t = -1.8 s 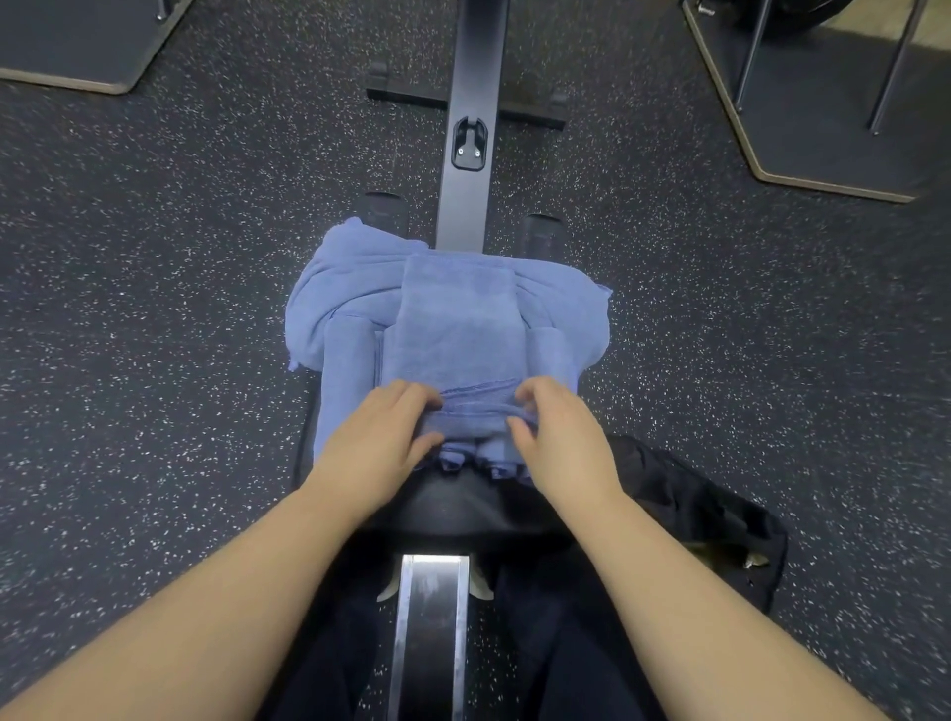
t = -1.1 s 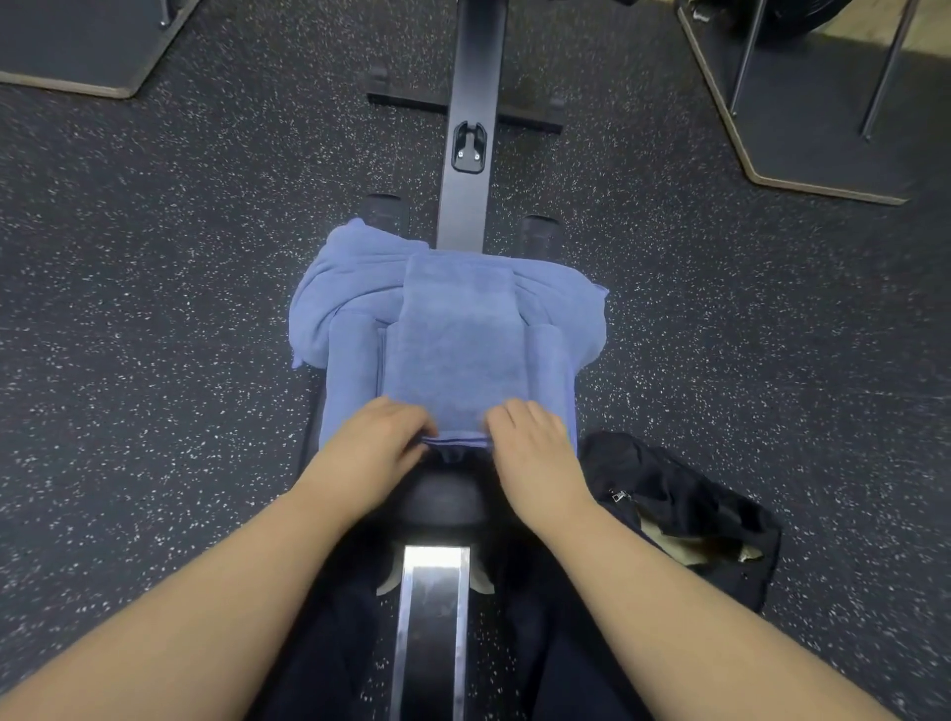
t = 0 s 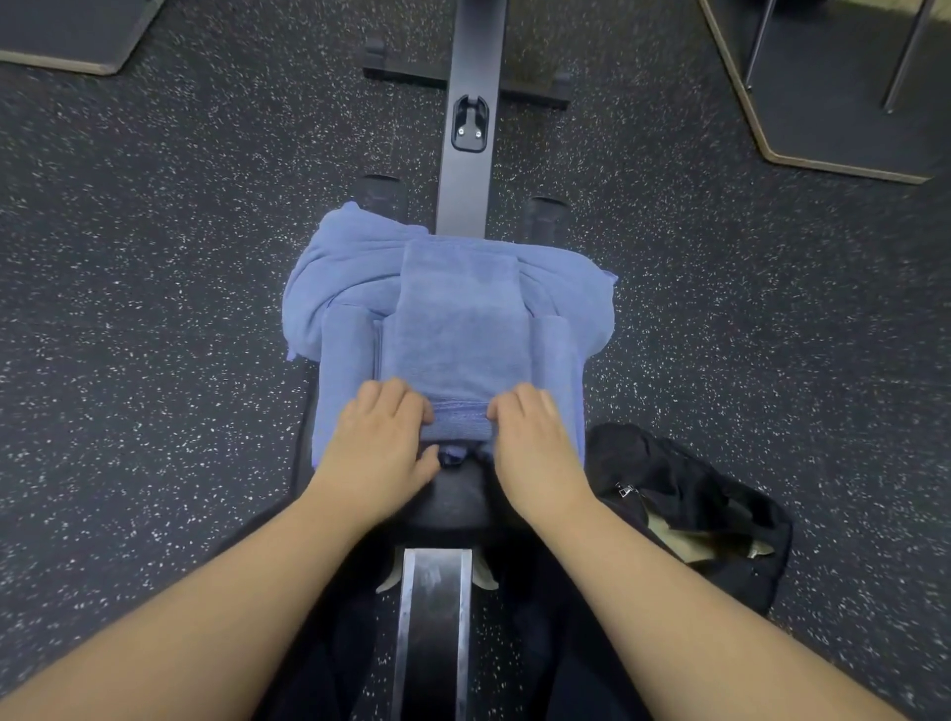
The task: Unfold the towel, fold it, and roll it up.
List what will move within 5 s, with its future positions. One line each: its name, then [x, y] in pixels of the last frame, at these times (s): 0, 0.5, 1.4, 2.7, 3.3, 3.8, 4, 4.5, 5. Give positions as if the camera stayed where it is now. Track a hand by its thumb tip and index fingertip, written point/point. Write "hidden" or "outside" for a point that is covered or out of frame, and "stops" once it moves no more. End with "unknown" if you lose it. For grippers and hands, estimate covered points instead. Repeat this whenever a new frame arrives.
blue towel: [458, 346] [460, 339] [459, 335] [462, 370] [464, 365] [462, 359] [461, 354] [462, 346] [466, 338]
left hand: [430, 445]/[417, 425] [418, 403]/[410, 401] [405, 386]/[417, 385] [414, 428]/[436, 403] [400, 400]/[415, 404] [431, 422]/[424, 383] [429, 403]/[422, 371] [429, 368]/[420, 356] [454, 400]/[435, 360]
right hand: [506, 455]/[497, 429] [504, 420]/[498, 411] [516, 396]/[496, 388] [507, 428]/[501, 409] [513, 421]/[505, 404] [504, 440]/[499, 396] [509, 414]/[495, 386] [501, 379]/[494, 369] [499, 356]/[483, 349]

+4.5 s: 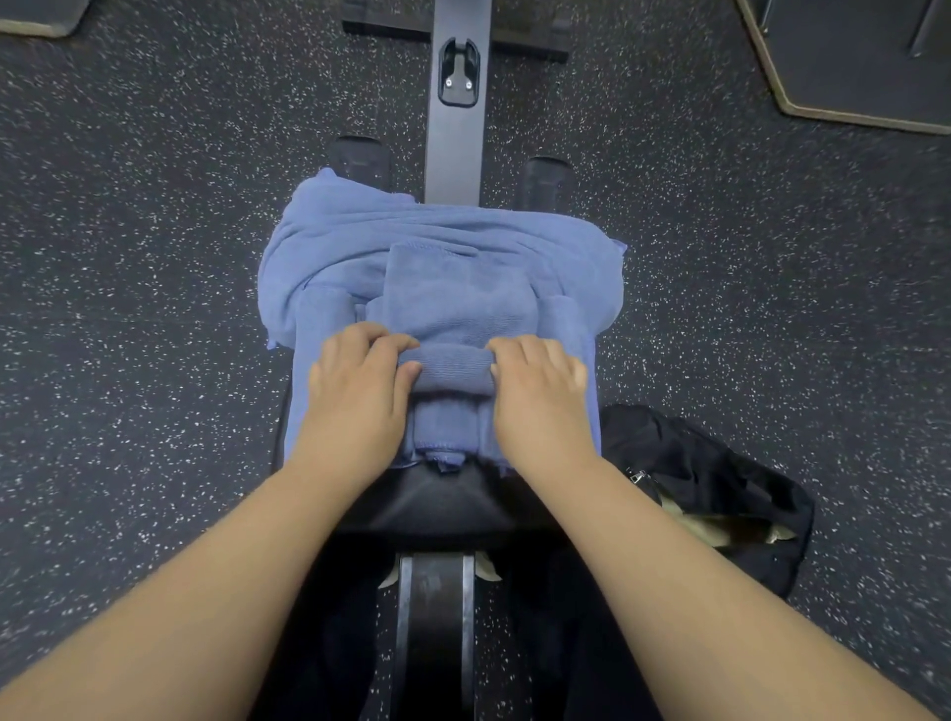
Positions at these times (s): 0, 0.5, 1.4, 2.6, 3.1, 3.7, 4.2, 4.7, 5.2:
blue towel: [455, 332] [460, 322] [450, 314] [456, 356] [453, 405] [468, 385] [458, 376] [452, 358] [453, 362]
left hand: [417, 359]/[408, 343] [447, 393]/[425, 347] [399, 360]/[399, 307] [404, 398]/[426, 336] [397, 442]/[420, 400] [427, 467]/[459, 413] [443, 436]/[458, 343] [434, 386]/[425, 319] [432, 375]/[447, 308]
right hand: [501, 368]/[493, 355] [497, 341]/[479, 334] [497, 355]/[473, 316] [532, 413]/[492, 356] [513, 448]/[483, 407] [510, 378]/[511, 366] [484, 417]/[482, 366] [489, 390]/[493, 341] [455, 394]/[488, 342]

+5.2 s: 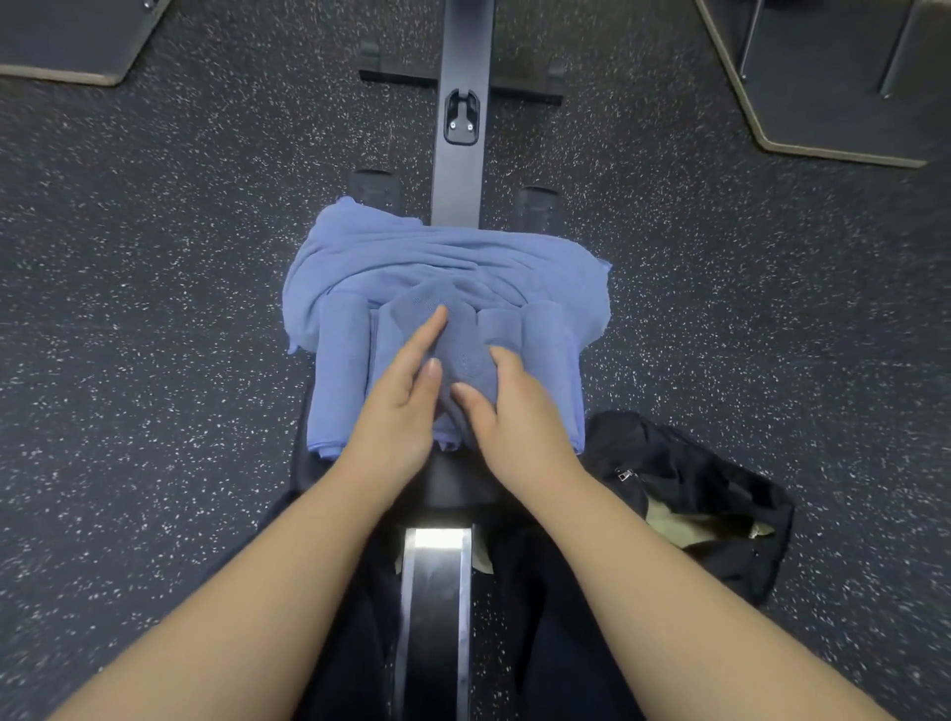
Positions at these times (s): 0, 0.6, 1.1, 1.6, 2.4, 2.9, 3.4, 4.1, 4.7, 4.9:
blue towel: [453, 349] [407, 472] [415, 502] [413, 502] [426, 471] [426, 470] [435, 476] [433, 471] [436, 463] [442, 463]
left hand: [436, 358]/[448, 302] [433, 499]/[381, 348] [416, 538]/[394, 485] [400, 527]/[380, 481] [411, 479]/[394, 442] [409, 457]/[397, 433] [391, 525]/[418, 456] [407, 494]/[409, 459] [400, 525]/[409, 463] [410, 537]/[425, 440]
right hand: [454, 376]/[482, 337] [449, 501]/[441, 451] [416, 561]/[448, 472] [418, 549]/[444, 445] [460, 479]/[451, 444] [460, 466]/[450, 436] [467, 462]/[445, 433] [477, 507]/[462, 459] [469, 494]/[460, 449] [473, 536]/[469, 451]

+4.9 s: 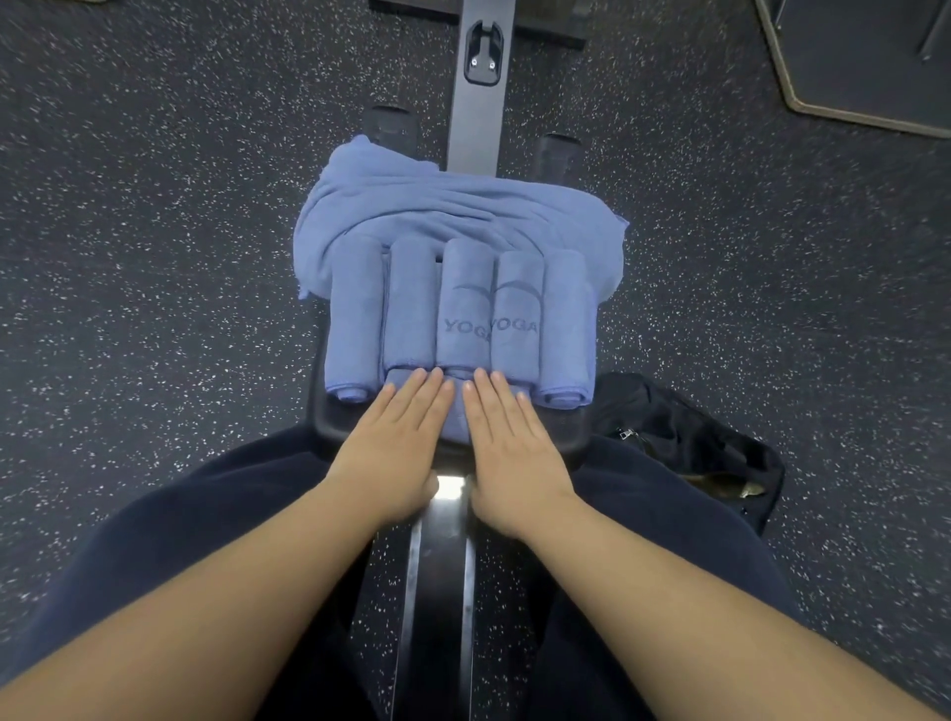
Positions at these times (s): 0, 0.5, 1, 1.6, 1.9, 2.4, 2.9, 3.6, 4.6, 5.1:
blue towel: [455, 210] [455, 210] [455, 210] [455, 210] [455, 210] [444, 216] [445, 216] [421, 162] [489, 97] [636, 279]
left hand: [422, 475]/[439, 386] [425, 499]/[426, 416] [446, 435]/[436, 390] [400, 301]/[392, 249] [402, 282]/[388, 229] [414, 289]/[387, 231] [415, 290]/[388, 233] [429, 200]/[395, 141] outside unknown
right hand: [483, 478]/[481, 398] [470, 464]/[470, 373] [455, 401]/[457, 347] [466, 219]/[462, 198] [462, 222]/[461, 209] [478, 226]/[479, 213] [494, 220]/[491, 224] [487, 106]/[488, 111] outside unknown

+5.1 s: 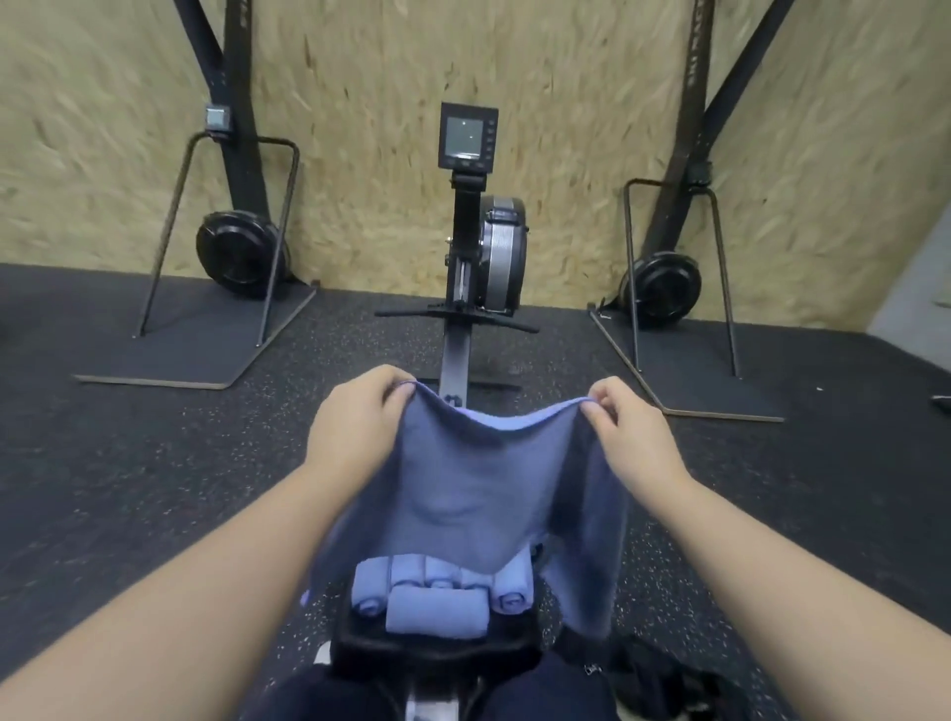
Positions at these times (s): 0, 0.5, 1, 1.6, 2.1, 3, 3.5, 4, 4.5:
blue towel: [478, 488] outside outside outside outside outside outside outside outside
left hand: [403, 383]/[417, 386] [560, 517]/[582, 453] [546, 569]/[578, 608] [395, 470]/[419, 509] [385, 492]/[396, 506] [512, 617]/[528, 586] [546, 686]/[618, 641] [556, 662]/[572, 717] outside
right hand: [587, 401]/[590, 411] [553, 487]/[552, 514] [583, 563]/[584, 546] [689, 555]/[687, 567] [613, 582]/[645, 659] [523, 664]/[494, 629] [563, 610]/[554, 611] [593, 608]/[610, 641] [592, 645]/[544, 636]

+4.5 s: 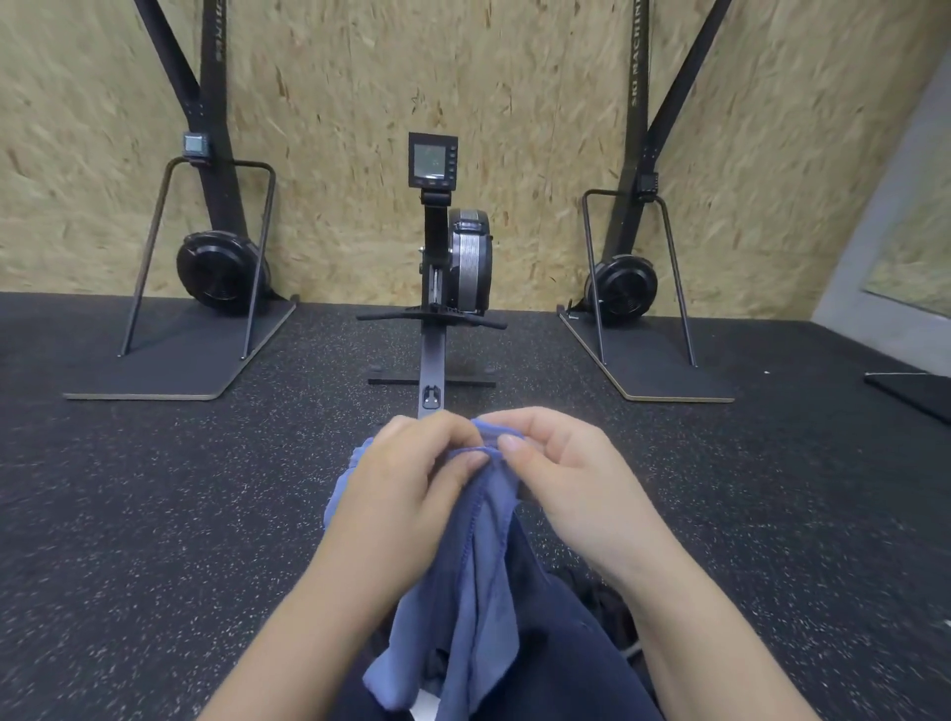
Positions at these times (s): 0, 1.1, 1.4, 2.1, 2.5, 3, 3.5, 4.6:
blue towel: [465, 572] [482, 560] [529, 522] [493, 482] [483, 493] [472, 493] [472, 494] [499, 563]
left hand: [485, 452]/[491, 454] [495, 434]/[480, 435] [466, 407]/[447, 407] [299, 409]/[308, 401] [324, 366]/[317, 374] [326, 362]/[302, 377] [341, 346]/[304, 375] [515, 403]/[520, 411]
right hand: [499, 443]/[471, 431] [538, 389]/[515, 376] [649, 323]/[631, 308] [683, 363]/[667, 363] [684, 365]/[660, 365] [625, 371]/[662, 358] [685, 373]/[676, 377] [527, 383]/[502, 394]

